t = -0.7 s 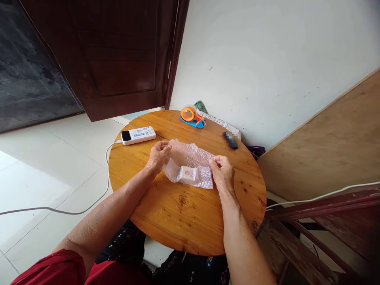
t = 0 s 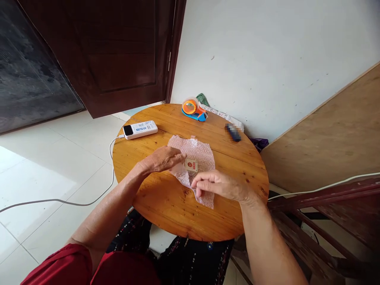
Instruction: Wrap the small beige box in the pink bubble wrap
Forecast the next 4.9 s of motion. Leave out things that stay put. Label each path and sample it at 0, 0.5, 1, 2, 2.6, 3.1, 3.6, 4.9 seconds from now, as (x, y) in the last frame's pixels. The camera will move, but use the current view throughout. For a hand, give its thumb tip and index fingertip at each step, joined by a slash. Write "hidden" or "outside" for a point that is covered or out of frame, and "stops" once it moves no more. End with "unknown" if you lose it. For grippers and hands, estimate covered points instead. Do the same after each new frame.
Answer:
pink bubble wrap sheet: (192, 168) (190, 170) (188, 169) (185, 167) (185, 170) stops
small beige box: (191, 165) (190, 167) (232, 173) (234, 174) (233, 174) (188, 171) stops
left hand: (185, 160)/(177, 166) (185, 186)/(190, 153) (184, 196)/(188, 159) (186, 213)/(192, 194) (190, 218)/(191, 198) (186, 212)/(186, 203) (185, 210)/(185, 204) (182, 203)/(178, 206)
right hand: (196, 185)/(192, 191) (195, 173)/(195, 159) (231, 176)/(236, 165) (193, 173)/(195, 164) (231, 177)/(238, 167) (190, 176)/(190, 162) stops

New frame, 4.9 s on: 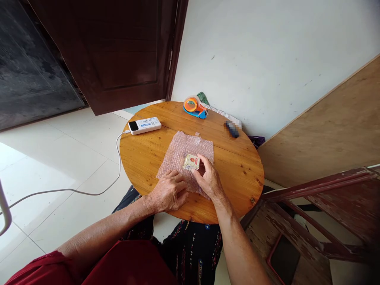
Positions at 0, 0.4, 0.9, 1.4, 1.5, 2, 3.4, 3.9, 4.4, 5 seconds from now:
pink bubble wrap sheet: (187, 163) (186, 163) (187, 162) (192, 155) (192, 155) (192, 160) (193, 155) (192, 161) (191, 161) (194, 163)
small beige box: (192, 162) (191, 163) (192, 162) (192, 162) (192, 162) (193, 162) (195, 163) (193, 171) stops
left hand: (186, 192)/(182, 195) (186, 192)/(182, 195) (186, 188)/(185, 190) (184, 177)/(187, 169) (185, 174)/(186, 171) (183, 174)/(186, 174) (193, 163)/(191, 163) (191, 168)/(188, 169) stops
right hand: (194, 169)/(195, 154) (196, 169)/(199, 152) (200, 194)/(191, 183) (201, 176)/(196, 177) (203, 174)/(198, 176) (196, 169)/(192, 156) (202, 163)/(201, 169) (203, 167)/(202, 173) (199, 170)/(198, 164) (197, 177)/(197, 160)

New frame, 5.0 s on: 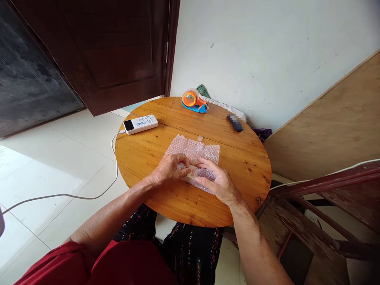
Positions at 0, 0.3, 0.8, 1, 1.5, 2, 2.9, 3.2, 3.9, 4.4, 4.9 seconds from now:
left hand: (189, 169)/(187, 169) (189, 170)/(187, 169) (189, 169)/(188, 169) (188, 169)/(187, 169) (189, 169)/(190, 166) (191, 168)/(193, 165) (168, 161)/(166, 155) (172, 162)/(170, 161) (187, 172)/(193, 173) (191, 171)/(194, 169) (191, 171)/(197, 168)
right hand: (197, 177)/(196, 159) (201, 172)/(200, 161) (200, 178)/(200, 163) (199, 179)/(200, 161) (204, 172)/(204, 170) (199, 178)/(191, 174) (189, 175)/(183, 168) (189, 173)/(185, 173) (204, 174)/(196, 161) (206, 174)/(207, 176) (202, 172)/(209, 179)

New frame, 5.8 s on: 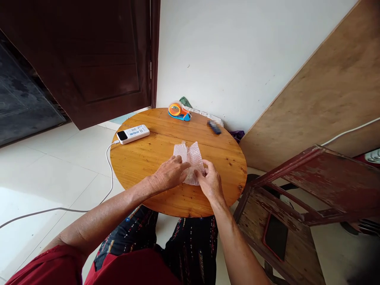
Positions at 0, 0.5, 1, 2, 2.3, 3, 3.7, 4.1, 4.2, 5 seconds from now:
pink bubble wrap sheet: (190, 163) (186, 162) (184, 161) (183, 161) (183, 162) (185, 160) (184, 177) (181, 181) (185, 174) (186, 166)
left hand: (183, 172)/(188, 168) (183, 172)/(188, 162) (184, 172)/(187, 157) (182, 172)/(181, 170) (182, 175)/(184, 165) (184, 176)/(191, 169) (184, 175)/(183, 160) (176, 182)/(183, 168) (180, 176)/(184, 168) (186, 170)/(186, 156)
right hand: (194, 170)/(198, 161) (188, 164)/(191, 156) (192, 168)/(189, 158) (190, 171)/(183, 152) (196, 163)/(196, 157) (185, 159)/(188, 159) (189, 176)/(184, 174) (190, 181)/(182, 172) (189, 173)/(186, 169) (188, 159)/(187, 159)

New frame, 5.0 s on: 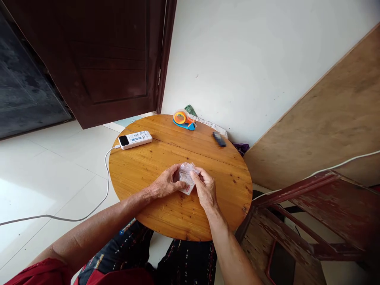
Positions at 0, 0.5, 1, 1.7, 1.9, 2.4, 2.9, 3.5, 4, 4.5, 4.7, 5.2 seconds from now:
small beige box: (186, 183) (186, 184) (185, 182) hidden hidden hidden hidden (183, 178) stops
left hand: (186, 184)/(188, 168) (185, 183)/(186, 164) (183, 177)/(183, 163) (181, 175)/(181, 163) (180, 174)/(183, 164) (181, 174)/(186, 175) (182, 175)/(186, 174) (165, 166)/(170, 165) (178, 179)/(182, 177) (179, 181)/(182, 179) (179, 180)/(182, 178) (179, 179)/(180, 171)
right hand: (189, 171)/(188, 170) (190, 170)/(187, 170) (190, 173)/(184, 175) (188, 184)/(184, 175) (188, 185)/(185, 175) (188, 183)/(184, 177) (187, 186)/(182, 180) (201, 189)/(197, 183) (191, 186)/(190, 173) (186, 186)/(181, 178) (192, 194)/(184, 188) (203, 184)/(200, 180)

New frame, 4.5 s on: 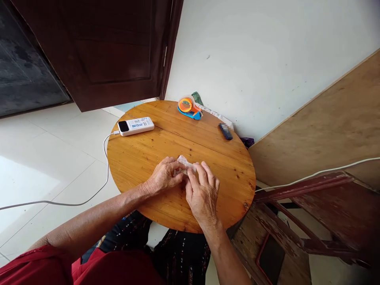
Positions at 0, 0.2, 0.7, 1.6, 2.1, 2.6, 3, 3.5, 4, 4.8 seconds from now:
pink bubble wrap sheet: (186, 167) (189, 166) (188, 168) (193, 168) (189, 171) (189, 171) (192, 165) (193, 166) (191, 161) (189, 161)
small beige box: (190, 168) (190, 168) (189, 170) (189, 180) (187, 183) (189, 181) (186, 176) (187, 176) (189, 172) (189, 168)
left hand: (182, 173)/(186, 171) (183, 172)/(186, 170) (182, 171)/(184, 162) (181, 168)/(181, 156) (197, 156)/(196, 150) (197, 140)/(192, 153) (189, 135)/(184, 146) (191, 154)/(186, 150) unknown
right hand: (189, 179)/(185, 170) (196, 188)/(188, 181) (208, 178)/(205, 174) (207, 142)/(207, 146) (207, 146)/(208, 147) (189, 153)/(193, 150) (212, 146)/(211, 152) (211, 146)/(206, 149) (217, 146)/(213, 151) (208, 151)/(214, 146)

